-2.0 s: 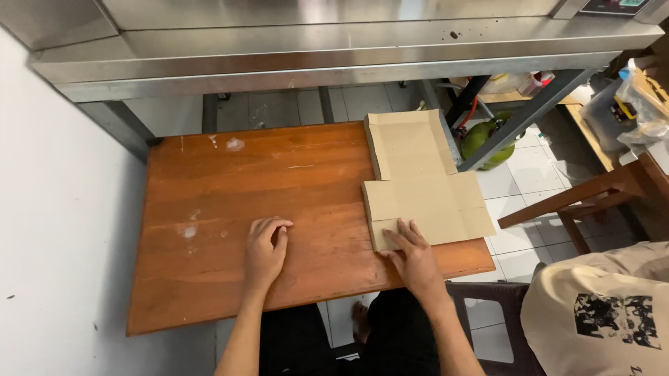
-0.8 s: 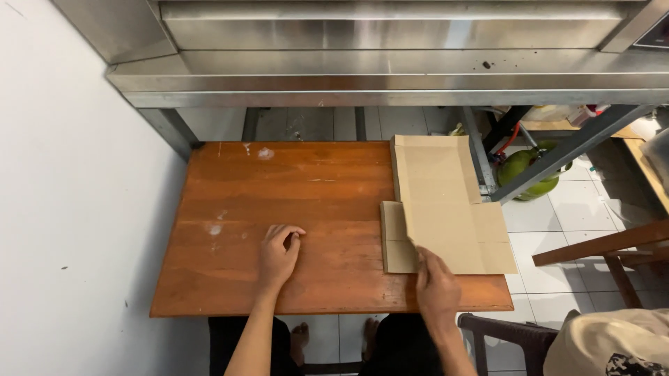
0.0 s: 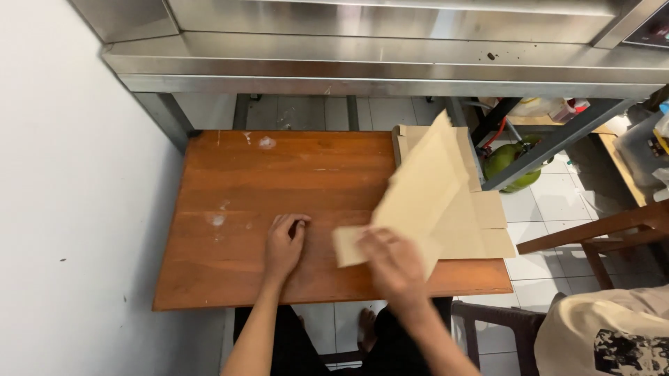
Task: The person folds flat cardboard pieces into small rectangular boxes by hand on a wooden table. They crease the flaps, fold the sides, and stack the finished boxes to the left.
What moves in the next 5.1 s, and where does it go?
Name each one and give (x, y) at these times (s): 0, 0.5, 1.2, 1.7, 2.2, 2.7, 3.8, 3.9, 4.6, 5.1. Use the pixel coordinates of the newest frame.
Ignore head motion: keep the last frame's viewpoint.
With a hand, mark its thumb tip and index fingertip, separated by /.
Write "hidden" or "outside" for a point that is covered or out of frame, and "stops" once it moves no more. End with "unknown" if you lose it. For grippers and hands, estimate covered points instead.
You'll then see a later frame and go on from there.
flat brown cardboard box blank: (418, 198) (337, 239) (321, 214) (322, 209) (322, 210) (322, 211) (317, 209) stops
left hand: (300, 224)/(310, 222) (274, 222)/(286, 221) (293, 241)/(306, 236) (307, 249)/(312, 234) (308, 249)/(312, 225) (309, 249)/(311, 225) (304, 246)/(304, 220) (305, 246)/(306, 222) (301, 255)/(305, 248) (273, 282)/(241, 265)
right hand: (374, 247)/(363, 237) (298, 301)/(291, 296) (340, 274)/(331, 260) (336, 238)/(333, 219) (318, 261)/(315, 235) (347, 268)/(353, 241) (342, 285)/(351, 253) (339, 293)/(348, 260) (342, 250)/(337, 246) (360, 286)/(369, 263)

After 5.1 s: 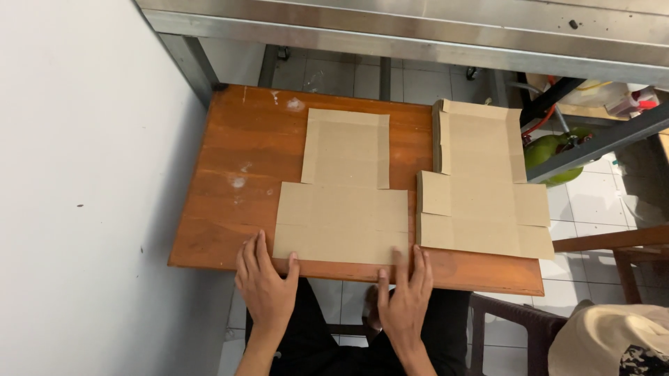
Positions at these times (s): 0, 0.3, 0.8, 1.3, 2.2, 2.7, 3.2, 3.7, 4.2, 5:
left hand: (292, 255)/(260, 233) (296, 257)/(286, 237) (301, 255)/(272, 230) (338, 261)/(329, 235) (339, 266)/(329, 233) (336, 249)/(333, 219) (336, 249)/(332, 217) (346, 256)/(337, 218) (277, 242)/(275, 216) (322, 215)/(322, 212)
right hand: (384, 271)/(396, 248) (381, 271)/(400, 250) (373, 253)/(414, 232) (375, 254)/(412, 235) (377, 254)/(411, 233) (346, 266)/(357, 235) (343, 298)/(356, 264) (349, 255)/(346, 231) stops

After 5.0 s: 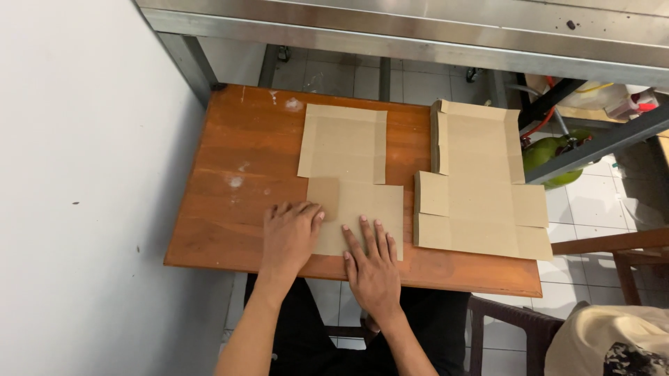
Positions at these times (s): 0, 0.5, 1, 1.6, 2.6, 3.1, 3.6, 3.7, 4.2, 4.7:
left hand: (320, 215)/(320, 212) (333, 236)/(311, 206) (342, 203)/(327, 170) (332, 249)/(316, 213) (336, 222)/(340, 199) (334, 222)/(338, 197) (336, 223)/(345, 200) (336, 222)/(345, 201) (336, 225)/(342, 199) (338, 222)/(337, 196)
right hand: (346, 253)/(344, 227) (344, 254)/(344, 227) (344, 253)/(344, 227) (346, 255)/(345, 229) (367, 230)/(388, 208) (345, 221)/(353, 194) (352, 203)/(359, 183) (348, 209)/(358, 187) (344, 257)/(351, 231) (354, 225)/(356, 211)

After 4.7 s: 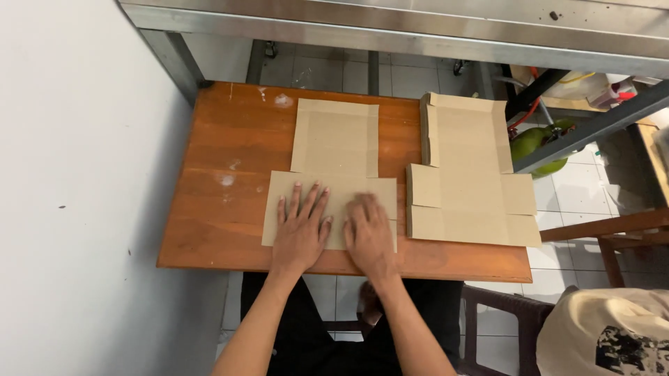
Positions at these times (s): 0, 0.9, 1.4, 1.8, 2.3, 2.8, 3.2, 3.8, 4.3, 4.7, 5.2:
left hand: (331, 218)/(329, 192) (313, 180)/(290, 162) (332, 182)/(317, 156) (322, 188)/(315, 174) (331, 198)/(335, 189) (316, 164)/(296, 146) (326, 150)/(294, 137) (334, 152)/(324, 143) (337, 149)/(321, 124) (329, 148)/(322, 131) (327, 155)/(331, 144)
right hand: (347, 220)/(348, 206) (361, 181)/(384, 165) (343, 181)/(356, 158) (358, 180)/(360, 176) (343, 191)/(342, 187) (358, 173)/(367, 163) (359, 153)/(384, 145) (343, 156)/(356, 134) (346, 145)/(356, 124) (349, 144)/(358, 129) (350, 151)/(357, 156)

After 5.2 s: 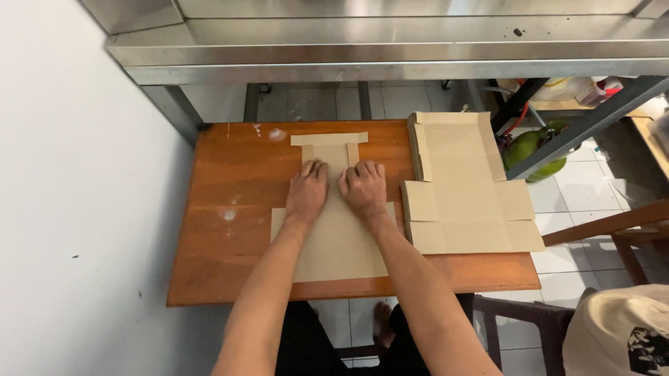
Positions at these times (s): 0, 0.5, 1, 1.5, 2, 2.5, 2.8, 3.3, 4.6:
left hand: (321, 177)/(325, 167) (325, 177)/(329, 162) (318, 158)/(319, 151) (318, 156)/(330, 131) (336, 168)/(333, 147) (335, 168)/(308, 147) (321, 168)/(287, 154) (319, 165)/(290, 151) (314, 159)/(308, 138)
right hand: (343, 171)/(351, 175) (337, 175)/(342, 162) (349, 155)/(350, 153) (343, 157)/(345, 135) (343, 166)/(341, 145) (343, 169)/(358, 148) (353, 167)/(379, 150) (359, 160)/(370, 149) (348, 158)/(350, 143)

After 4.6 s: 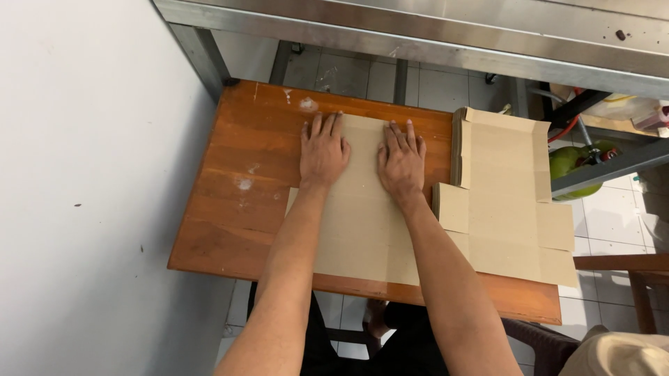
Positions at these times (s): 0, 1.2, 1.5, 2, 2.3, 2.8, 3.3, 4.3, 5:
left hand: (343, 139)/(341, 115) (345, 138)/(341, 111) (352, 148)/(346, 114) (359, 146)/(359, 112) (349, 149)/(309, 129) (352, 172)/(336, 139) (334, 206)/(303, 171) (341, 205)/(332, 172) (340, 203)/(332, 168)
right hand: (381, 145)/(385, 128) (374, 142)/(379, 123) (416, 146)/(418, 144) (374, 162)/(382, 140) (367, 161)/(380, 138) (367, 161)/(380, 137) (371, 161)/(384, 142) (372, 194)/(378, 168) (357, 250)/(356, 228)

